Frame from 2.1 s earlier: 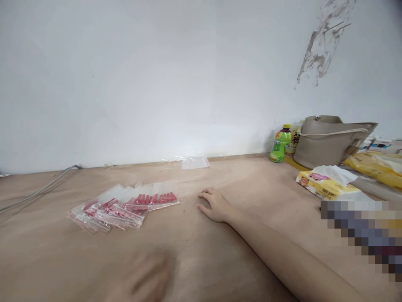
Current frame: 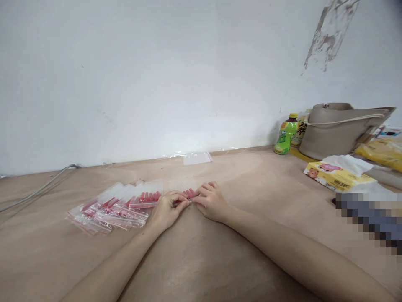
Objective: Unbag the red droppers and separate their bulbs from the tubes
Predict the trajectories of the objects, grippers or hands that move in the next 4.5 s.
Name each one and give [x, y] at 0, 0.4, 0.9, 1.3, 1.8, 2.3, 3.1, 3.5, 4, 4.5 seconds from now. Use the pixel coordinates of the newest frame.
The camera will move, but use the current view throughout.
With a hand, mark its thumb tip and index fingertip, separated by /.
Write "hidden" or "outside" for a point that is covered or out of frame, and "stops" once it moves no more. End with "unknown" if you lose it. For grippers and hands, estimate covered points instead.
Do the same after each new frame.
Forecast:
clear zip bag: [185, 190] [185, 190] [184, 192] [187, 199] [194, 201] [195, 200] [196, 200] [193, 200] [189, 198] [188, 199]
bunch of red-bulb droppers: hidden hidden hidden hidden [199, 196] [198, 196] [200, 197] [203, 193] [215, 190] [218, 184]
left hand: [188, 202]/[189, 204] [189, 203]/[192, 205] [186, 200]/[188, 205] [182, 195]/[184, 190] [189, 208]/[193, 199] [189, 207]/[191, 195] [189, 206]/[189, 193] [186, 206]/[187, 194] [183, 207]/[183, 197] [180, 208]/[180, 198]
right hand: [195, 201]/[193, 203] [195, 200]/[194, 202] [193, 204]/[192, 206] [201, 204]/[201, 207] [207, 192]/[208, 193] [203, 200]/[205, 195] [203, 203]/[203, 198] [204, 197]/[201, 194] [215, 185]/[215, 185] [226, 190]/[217, 186]

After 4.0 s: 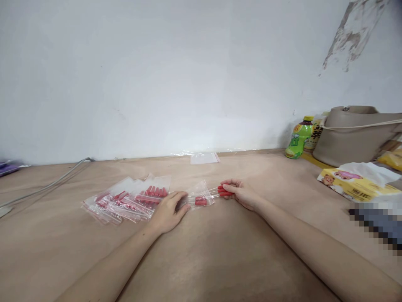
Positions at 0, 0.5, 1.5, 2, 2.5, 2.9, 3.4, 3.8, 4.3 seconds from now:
clear zip bag: [195, 196] [194, 197] [195, 196] [195, 196] [195, 192] [195, 193] [196, 195] [196, 204] [192, 205]
bunch of red-bulb droppers: [222, 190] [225, 184] [223, 195] [217, 201] [216, 201] [222, 197] [225, 197] [227, 195] [231, 192]
left hand: [189, 204]/[190, 194] [186, 206]/[186, 195] [187, 205]/[187, 195] [187, 205]/[188, 194] [188, 200]/[188, 191] [188, 201]/[188, 192] [188, 204]/[190, 193] [189, 213]/[193, 200] [188, 214]/[193, 201]
right hand: [222, 185]/[222, 185] [233, 190]/[224, 186] [225, 196]/[223, 185] [222, 211]/[212, 197] [215, 214]/[206, 204] [219, 202]/[215, 194] [220, 201]/[217, 190] [213, 203]/[209, 203] [203, 215]/[203, 209]

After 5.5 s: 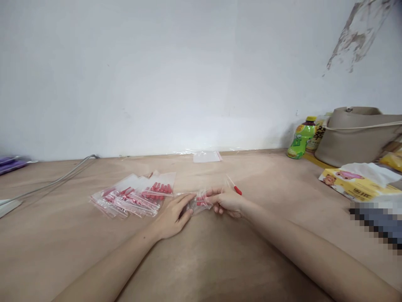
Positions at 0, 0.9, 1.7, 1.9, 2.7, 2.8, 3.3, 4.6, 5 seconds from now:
clear zip bag: [197, 202] [197, 197] [193, 193] [193, 191] [205, 187] [216, 166] [251, 179] [254, 176] [254, 176]
clear zip bag: [162, 185] [162, 185] [162, 185] [162, 185] [162, 185] [162, 185] [164, 183] [188, 189] [190, 189]
red-bulb dropper: [202, 200] [221, 178] [221, 185] [221, 186] [220, 191] stops
left hand: [191, 211]/[197, 195] [192, 212]/[194, 194] [193, 210]/[188, 195] [196, 217]/[196, 197] [193, 215]/[197, 195] [184, 206]/[188, 190] [168, 195]/[173, 196] [195, 203]/[195, 204] [197, 202]/[199, 203]
right hand: [206, 200]/[204, 198] [227, 174]/[225, 173] [222, 197]/[218, 197] [219, 195]/[217, 193] [225, 173]/[226, 176] [239, 163]/[243, 160] [272, 186]/[268, 187] [202, 200]/[198, 204] [202, 198]/[200, 202]

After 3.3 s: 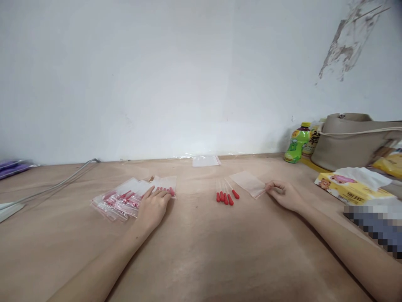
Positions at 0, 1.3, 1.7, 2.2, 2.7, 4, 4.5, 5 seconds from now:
clear zip bag: [164, 187] [187, 193] [189, 193] [190, 198] [194, 213] [192, 211] stops
bunch of red-bulb droppers: hidden hidden hidden hidden [198, 208] [196, 207] [205, 199] [219, 181]
pair of red-bulb droppers: hidden hidden hidden hidden [197, 219] [192, 215] stops
left hand: [168, 199]/[173, 200] [194, 207]/[194, 208] [196, 206]/[198, 206] [189, 198]/[192, 200] [190, 216]/[194, 202] [185, 216]/[188, 205] stops
right hand: [269, 190]/[266, 191] [201, 204]/[196, 208] [201, 202]/[199, 206] [200, 210]/[196, 212] [207, 206]/[204, 204] [200, 214]/[194, 207] [208, 201]/[205, 196] [222, 182]/[215, 178]

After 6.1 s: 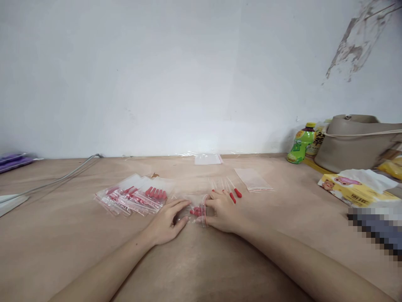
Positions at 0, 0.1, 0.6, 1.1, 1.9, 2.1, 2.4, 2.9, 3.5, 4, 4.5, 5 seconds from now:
clear zip bag: [193, 209] [194, 210] [195, 209] [196, 208] [196, 213] [197, 212] [236, 169] [246, 178] stops
clear zip bag: [158, 192] [158, 192] [158, 192] [158, 192] [158, 192] [158, 192] [161, 189] [167, 190] [185, 189] [189, 190] stops
pair of red-bulb droppers: [197, 211] [197, 212] [207, 203] [235, 179] [231, 189] [230, 191] [228, 195] stops
left hand: [186, 217]/[193, 202] [185, 217]/[193, 202] [186, 217]/[189, 197] [185, 216]/[190, 196] [184, 218]/[193, 196] [185, 215]/[192, 196] [169, 204]/[172, 188] [173, 203]/[176, 193] [186, 201]/[185, 205] [188, 203]/[190, 202] [188, 200]/[189, 204] [194, 203]/[196, 205]
right hand: [198, 218]/[203, 212] [197, 220]/[204, 213] [209, 207]/[207, 203] [243, 184]/[235, 180] [216, 209]/[205, 204] [214, 208]/[205, 210] [250, 177]/[245, 175] [264, 185]/[256, 180] [205, 208]/[202, 208] [201, 202]/[201, 200] [201, 201]/[198, 204] [201, 200]/[200, 203]

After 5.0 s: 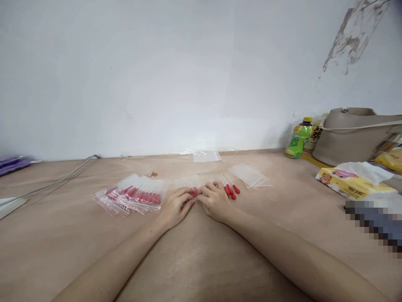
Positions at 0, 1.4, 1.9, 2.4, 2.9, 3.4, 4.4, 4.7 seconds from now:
clear zip bag: [189, 190] [189, 216] [187, 213] [187, 214] [187, 213] [188, 211] [191, 214] [188, 216]
red-bulb dropper: hidden hidden hidden hidden [195, 207] [200, 208] [218, 171] [196, 183]
left hand: [193, 200]/[195, 202] [186, 224]/[193, 203] [184, 223]/[187, 197] [185, 223]/[189, 198] [187, 222]/[191, 201] [186, 221]/[191, 200] [183, 214]/[193, 202] [197, 181]/[201, 184]
right hand: [200, 197]/[199, 201] [199, 221]/[202, 213] [197, 218]/[192, 210] [196, 216]/[192, 208] [198, 213]/[195, 211] [198, 218]/[197, 213] [218, 173]/[215, 170] [199, 188]/[195, 189]

